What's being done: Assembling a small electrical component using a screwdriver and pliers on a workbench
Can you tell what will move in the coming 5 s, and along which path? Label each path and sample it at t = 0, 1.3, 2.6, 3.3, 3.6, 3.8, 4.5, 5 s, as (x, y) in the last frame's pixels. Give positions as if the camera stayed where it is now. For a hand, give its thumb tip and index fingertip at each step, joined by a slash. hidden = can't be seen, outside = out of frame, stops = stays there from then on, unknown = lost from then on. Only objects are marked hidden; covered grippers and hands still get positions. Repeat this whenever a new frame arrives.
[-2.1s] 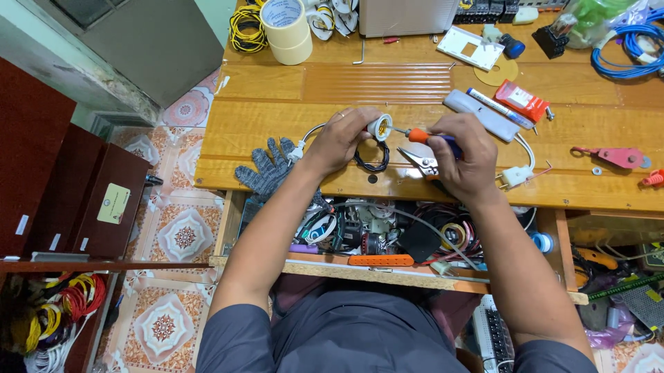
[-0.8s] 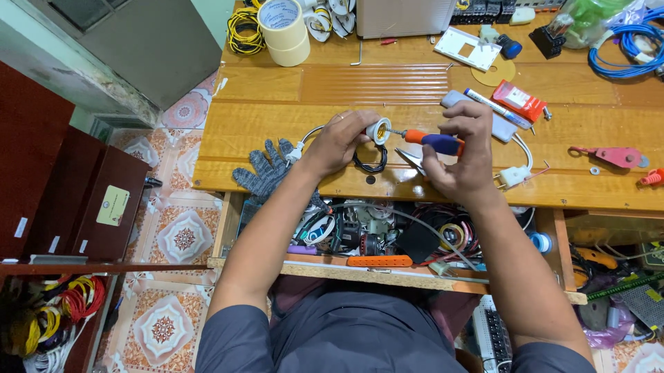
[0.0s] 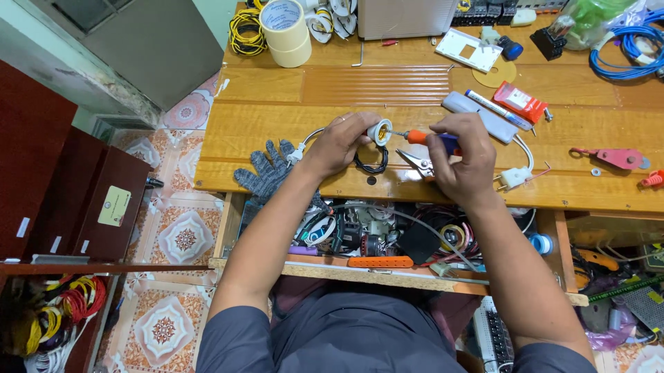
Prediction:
right hand: (430, 135)/(432, 129) (441, 137)/(453, 133) (433, 137)/(450, 135) (426, 140)/(438, 133) (427, 139)/(440, 131) (428, 134)/(438, 132) (429, 138)/(439, 137) (430, 139)/(440, 140)

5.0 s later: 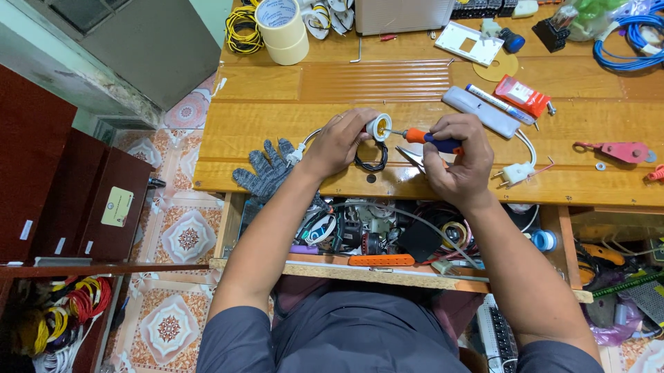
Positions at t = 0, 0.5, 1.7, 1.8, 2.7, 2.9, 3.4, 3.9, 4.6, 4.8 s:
orange and blue screwdriver: (426, 138) (430, 138) (447, 127) (447, 127) (450, 122) (450, 122) (450, 122) (433, 143) (423, 144) (418, 147)
white lamp socket with brass thread: (380, 127) (380, 126) (381, 130) (380, 130) (376, 128) (376, 128) (377, 129) (366, 123) (373, 132) (374, 133)
white lamp holder housing with cord and plug: (368, 127) (369, 126) hidden hidden (362, 127) (362, 127) (364, 128) (355, 121) (362, 129) (362, 131)
left hand: (372, 135)/(379, 115) (371, 135)/(378, 114) (391, 116)/(397, 109) (391, 112)/(397, 108) (371, 97)/(371, 95) (371, 92)/(373, 87) (373, 147)/(376, 115) (366, 134)/(369, 107) (372, 137)/(377, 114) (372, 138)/(377, 115)
right hand: (430, 138)/(440, 139) (435, 139)/(448, 141) (452, 130)/(469, 133) (452, 130)/(469, 132) (459, 127)/(475, 128) (459, 124)/(475, 126) (458, 125)/(473, 127) (442, 148)/(462, 150) (426, 146)/(440, 147) (419, 153)/(429, 151)

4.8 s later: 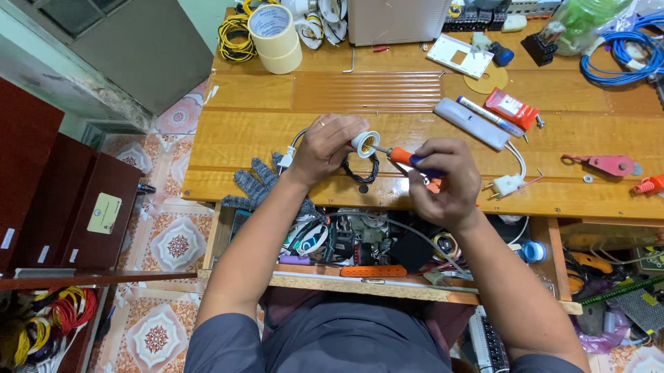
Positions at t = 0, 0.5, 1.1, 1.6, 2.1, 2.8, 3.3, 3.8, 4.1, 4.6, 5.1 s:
orange and blue screwdriver: (410, 160) (406, 162) (413, 161) (408, 160) (411, 160) (406, 161) (406, 161) (409, 159) (408, 160) (413, 158) (423, 152)
right hand: (411, 166)/(421, 164) (409, 166)/(414, 160) (412, 162)/(425, 153) (406, 166)/(420, 157) (411, 162)/(416, 153) (410, 164)/(418, 159) (408, 167)/(419, 152) (410, 160)/(422, 147) (407, 163)/(420, 150) (415, 162)/(426, 156) (430, 159)/(445, 159)

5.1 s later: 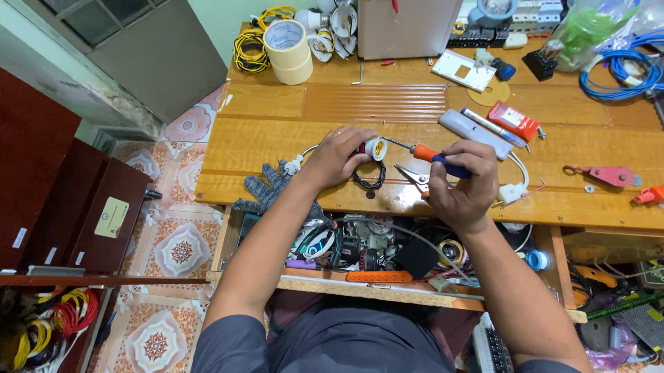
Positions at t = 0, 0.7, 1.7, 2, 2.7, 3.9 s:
orange and blue screwdriver: (431, 155) (416, 161) (441, 144) (439, 146) (435, 144) (435, 137)
white lamp socket with brass thread: (377, 148) (378, 150) (376, 148) (376, 148) (377, 147) (406, 159)
white lamp holder housing with cord and plug: (365, 148) hidden (361, 146) (361, 146) (364, 145) (389, 160)
small red and black rocker switch: (362, 149) hidden (360, 147) (360, 147) (363, 145) (389, 168)
left hand: (371, 158)/(376, 134) (372, 150)/(376, 144) (361, 119)/(359, 115) (360, 120)/(357, 116) (367, 154)/(373, 134) (396, 176)/(395, 149)
right hand: (437, 162)/(451, 162) (421, 166)/(434, 166) (442, 151)/(439, 146) (444, 157)/(439, 152) (428, 153)/(429, 148) (406, 172)/(413, 144)

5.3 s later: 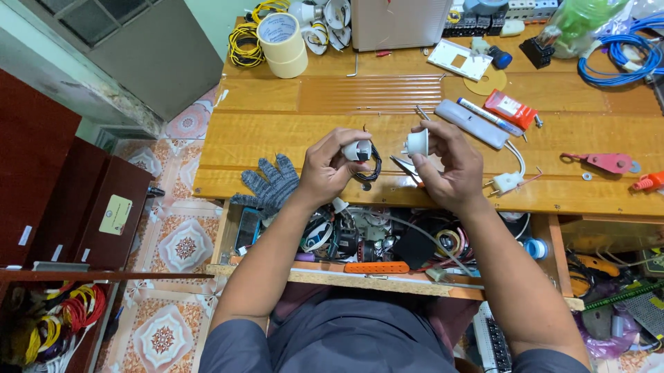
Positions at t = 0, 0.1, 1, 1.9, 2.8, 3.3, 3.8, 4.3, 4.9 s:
white lamp holder housing with cord and plug: (357, 150) (356, 150) (306, 137) (323, 164) (337, 156) (352, 155) stops
small red and black rocker switch: (363, 156) (361, 156) (308, 144) (323, 169) (338, 162) (353, 160) stops
left hand: (374, 166)/(370, 136) (370, 165)/(366, 134) (321, 148)/(309, 116) (338, 173)/(331, 150) (352, 169)/(345, 139) (357, 170)/(363, 134) (356, 168)/(362, 140) (358, 164)/(357, 137) (364, 165)/(363, 139)

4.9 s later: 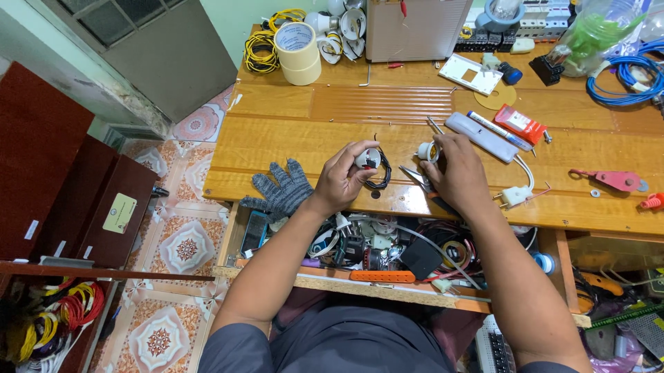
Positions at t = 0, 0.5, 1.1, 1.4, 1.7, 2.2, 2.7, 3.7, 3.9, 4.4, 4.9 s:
white lamp holder housing with cord and plug: (368, 159) (374, 162) (371, 160) (371, 162) (369, 160) (356, 151) (366, 168) (385, 174) (383, 175) (383, 178) (378, 175)
small red and black rocker switch: (370, 165) (374, 168) (372, 166) (373, 167) (371, 165) (355, 157) (368, 174) (395, 179) (394, 179) (403, 184) (396, 203)
orange-handled pliers: (425, 182) (425, 182) (425, 182) (425, 182) (427, 178) (430, 179) (433, 176) (456, 174) stops
left hand: (376, 170)/(376, 145) (379, 171)/(383, 147) (377, 172)/(378, 147) (380, 175)/(379, 150) (378, 171)/(378, 146) (358, 164)/(359, 135) (374, 187)/(374, 151) (392, 184)/(400, 157) (392, 184)/(397, 159) (383, 191)/(394, 164) (373, 187)/(387, 160)
right hand: (424, 164)/(436, 138) (423, 166)/(434, 137) (422, 166)/(433, 137) (420, 166)/(431, 136) (424, 182)/(425, 157) (429, 191)/(430, 178) (422, 163)/(427, 151) (395, 184)/(394, 174) (396, 182)/(394, 173) (409, 182)/(403, 178) (399, 201)/(394, 194)

